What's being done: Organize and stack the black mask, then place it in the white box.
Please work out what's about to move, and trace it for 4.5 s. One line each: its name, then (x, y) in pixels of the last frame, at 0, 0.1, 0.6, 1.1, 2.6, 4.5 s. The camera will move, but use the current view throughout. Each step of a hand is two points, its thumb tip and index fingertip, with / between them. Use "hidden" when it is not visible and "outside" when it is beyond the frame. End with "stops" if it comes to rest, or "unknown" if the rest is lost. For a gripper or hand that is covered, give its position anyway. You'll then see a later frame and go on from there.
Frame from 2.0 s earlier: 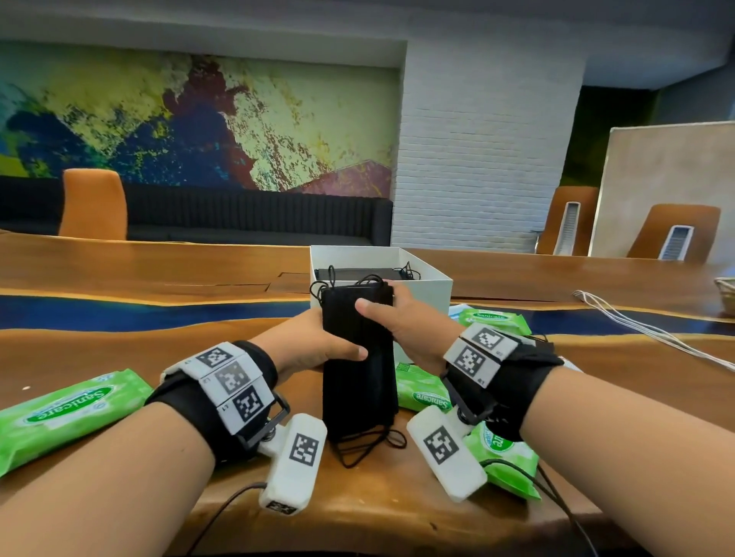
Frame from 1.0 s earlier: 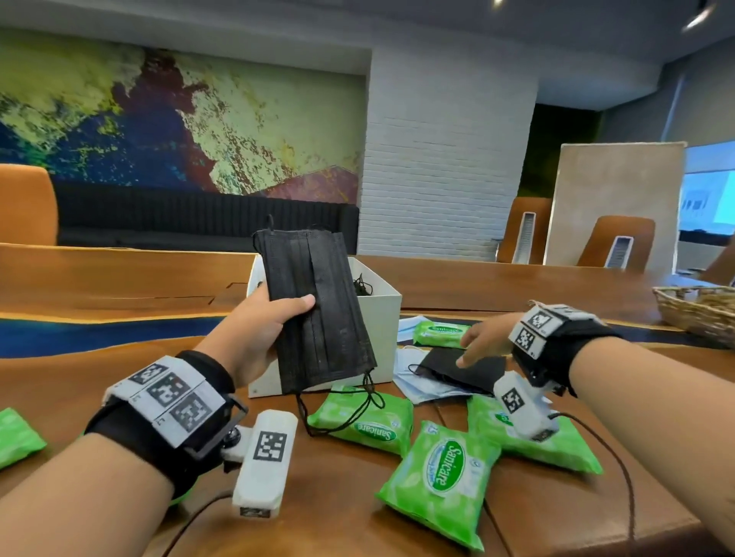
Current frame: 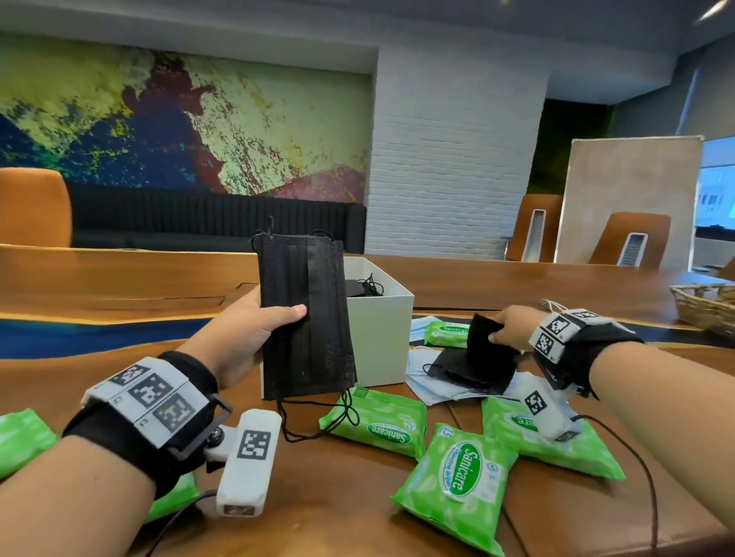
stack of black masks: (307, 316) (303, 314) (287, 341) (312, 372) (329, 269) (336, 289)
black face mask: (489, 348) (492, 327) (407, 357) (314, 382) (317, 275) hidden
left hand: (306, 309)/(309, 287) (301, 310)/(303, 288) (281, 304)/(297, 291) (291, 295)/(313, 308) (271, 317)/(281, 291) (301, 271)/(285, 267)
right hand: (489, 336)/(496, 340) (493, 318)/(497, 321) (422, 303)/(415, 303) (321, 328)/(323, 313) (379, 246)/(377, 235) (380, 298)/(363, 299)

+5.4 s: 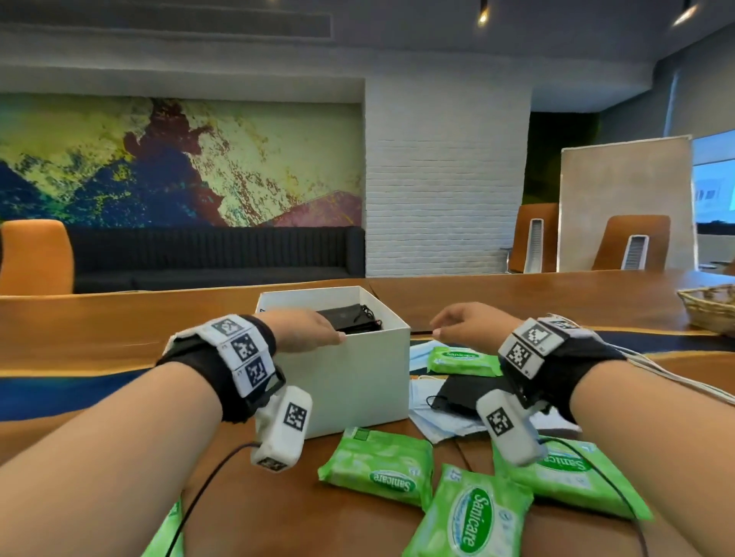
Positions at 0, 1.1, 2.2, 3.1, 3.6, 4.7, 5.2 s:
black face mask: (471, 395) (470, 386) (412, 266) (359, 413) (363, 419) (349, 383) (356, 356)
left hand: (348, 331)/(336, 336) (345, 331)/(328, 357) (317, 257)/(337, 288) (332, 438)/(325, 401) (317, 410)/(323, 400) (355, 385)/(365, 354) (351, 357)/(354, 348)
right hand: (430, 333)/(427, 328) (466, 389)/(474, 389) (455, 249)/(452, 231) (417, 402)/(406, 377) (413, 388)/(407, 356) (369, 356)/(388, 324) (396, 313)/(399, 307)

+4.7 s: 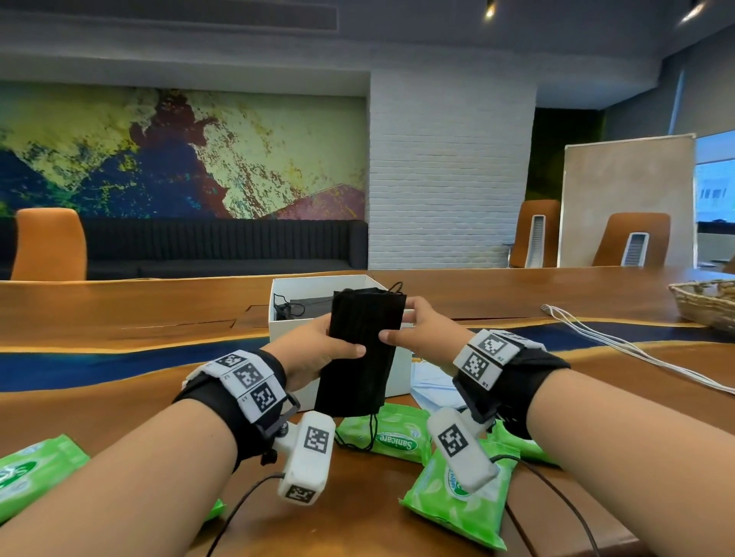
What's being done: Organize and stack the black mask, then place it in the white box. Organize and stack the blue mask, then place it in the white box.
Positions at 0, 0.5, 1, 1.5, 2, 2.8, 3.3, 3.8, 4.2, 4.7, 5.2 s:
black face mask: (361, 351) (368, 327) (350, 268) (322, 236) (340, 292) (353, 297) (366, 308) (343, 304) stops
left hand: (365, 357)/(373, 331) (361, 332)/(363, 326) (304, 276)/(294, 278) (277, 231)/(278, 241) (304, 280)/(294, 290) (346, 295)/(318, 287) (367, 298)/(359, 313) (367, 240)/(367, 262) (367, 264)/(369, 283) (361, 316)/(341, 329) (360, 315)/(339, 324)
right hand: (376, 333)/(393, 306) (402, 295)/(404, 289) (409, 272)/(416, 273) (381, 311)/(373, 315) (380, 314)/(371, 320) (379, 313)/(371, 320) (380, 313)/(370, 318) (379, 313)/(369, 318) (413, 292)/(408, 287) (463, 366)/(471, 356) (439, 391)/(455, 368)

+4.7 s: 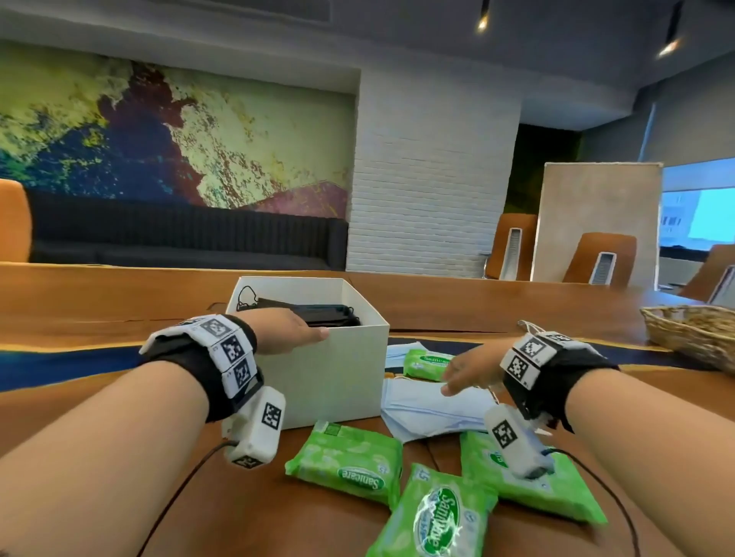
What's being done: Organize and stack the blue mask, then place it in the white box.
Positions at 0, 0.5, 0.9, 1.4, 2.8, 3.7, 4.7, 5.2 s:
light blue face mask: (436, 404) (423, 407) (419, 372) (447, 320) (349, 376) (339, 377) (301, 307) hidden
left hand: (331, 329)/(307, 340) (330, 327)/(306, 334) (332, 329)/(308, 335) (320, 297)/(317, 304) (322, 358)/(318, 365) (310, 345)/(305, 340) (241, 298)/(237, 301) (256, 294)/(254, 287)
right hand: (440, 390)/(449, 377) (412, 413)/(429, 385) (430, 387)/(433, 377) (432, 319)/(431, 292) (380, 350)/(388, 295) (396, 363)/(394, 350) (360, 309)/(355, 314) (359, 308)/(360, 308)

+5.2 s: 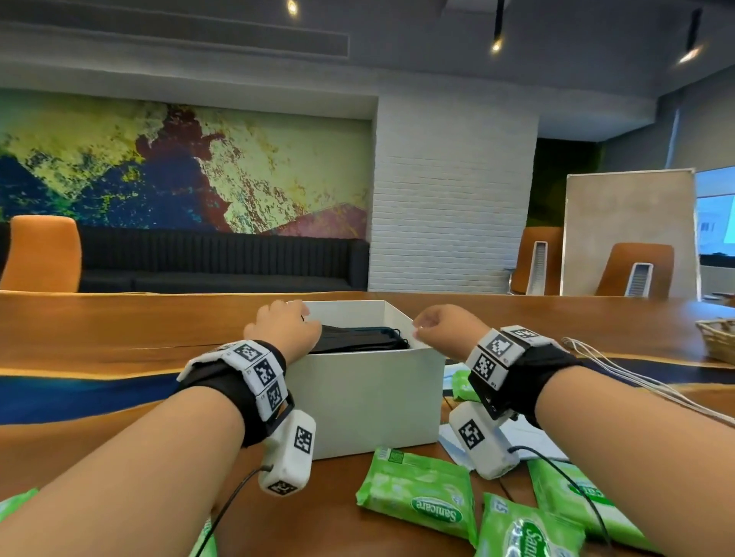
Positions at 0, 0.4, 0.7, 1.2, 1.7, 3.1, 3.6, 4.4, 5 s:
bunch of pale blue face masks: (514, 439) (514, 439) (514, 439) (514, 437) (508, 436) (579, 396) (550, 391) (512, 408) (516, 427)
left hand: (313, 319)/(308, 312) (389, 345)/(377, 358) (387, 346)/(371, 364) (387, 346)/(367, 368) (386, 346)/(367, 366) (507, 347)/(439, 265) (486, 358)/(482, 334) (461, 348)/(463, 335) (468, 360)/(468, 344)
right hand: (415, 331)/(414, 331) (509, 383)/(523, 386) (533, 413)/(558, 405) (540, 424)/(560, 418) (531, 420)/(555, 423) (526, 295)/(516, 254) (508, 305)/(500, 266) (535, 318)/(523, 331) (499, 310)/(480, 342)

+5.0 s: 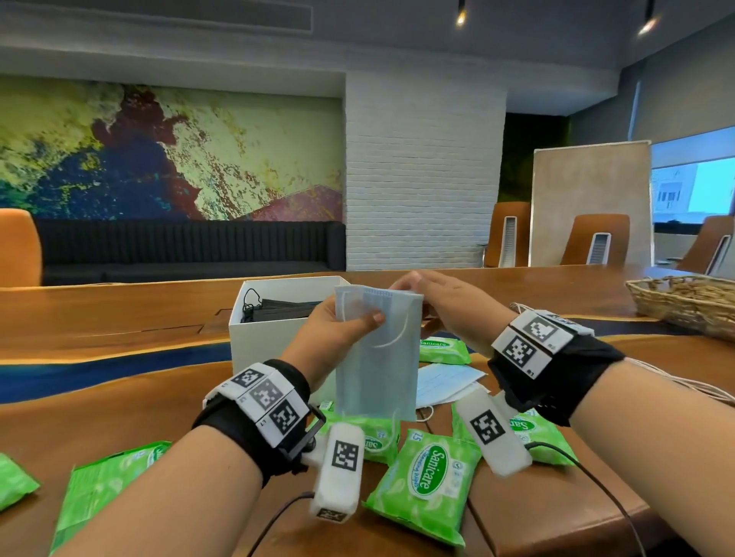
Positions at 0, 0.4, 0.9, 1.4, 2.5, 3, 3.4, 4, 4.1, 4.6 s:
bunch of pale blue face masks: (378, 353) (375, 360) (334, 317) (306, 324) (321, 334) (341, 351) (345, 354) (345, 355) (340, 352) (310, 329)
bunch of brighter blue face masks: (442, 384) (442, 384) (442, 384) (370, 383) (332, 327) (262, 345) (251, 339) (279, 345) (277, 344) (273, 328)
left hand: (382, 316)/(383, 302) (384, 310)/(343, 255) (335, 304)/(339, 298) (308, 316)/(314, 307) (321, 323)/(326, 316) (337, 343)/(338, 329) (346, 345)/(332, 314) (347, 362)/(350, 344) (346, 358)/(348, 341) (317, 333)/(314, 316)
right hand: (405, 271)/(388, 299) (394, 320)/(383, 308) (410, 349)/(409, 350) (409, 386)/(394, 363) (398, 287)/(389, 276) (367, 290)/(342, 295) (346, 324)/(335, 310) (343, 339)/(336, 328) (350, 327)/(348, 332) (419, 337)/(429, 325)

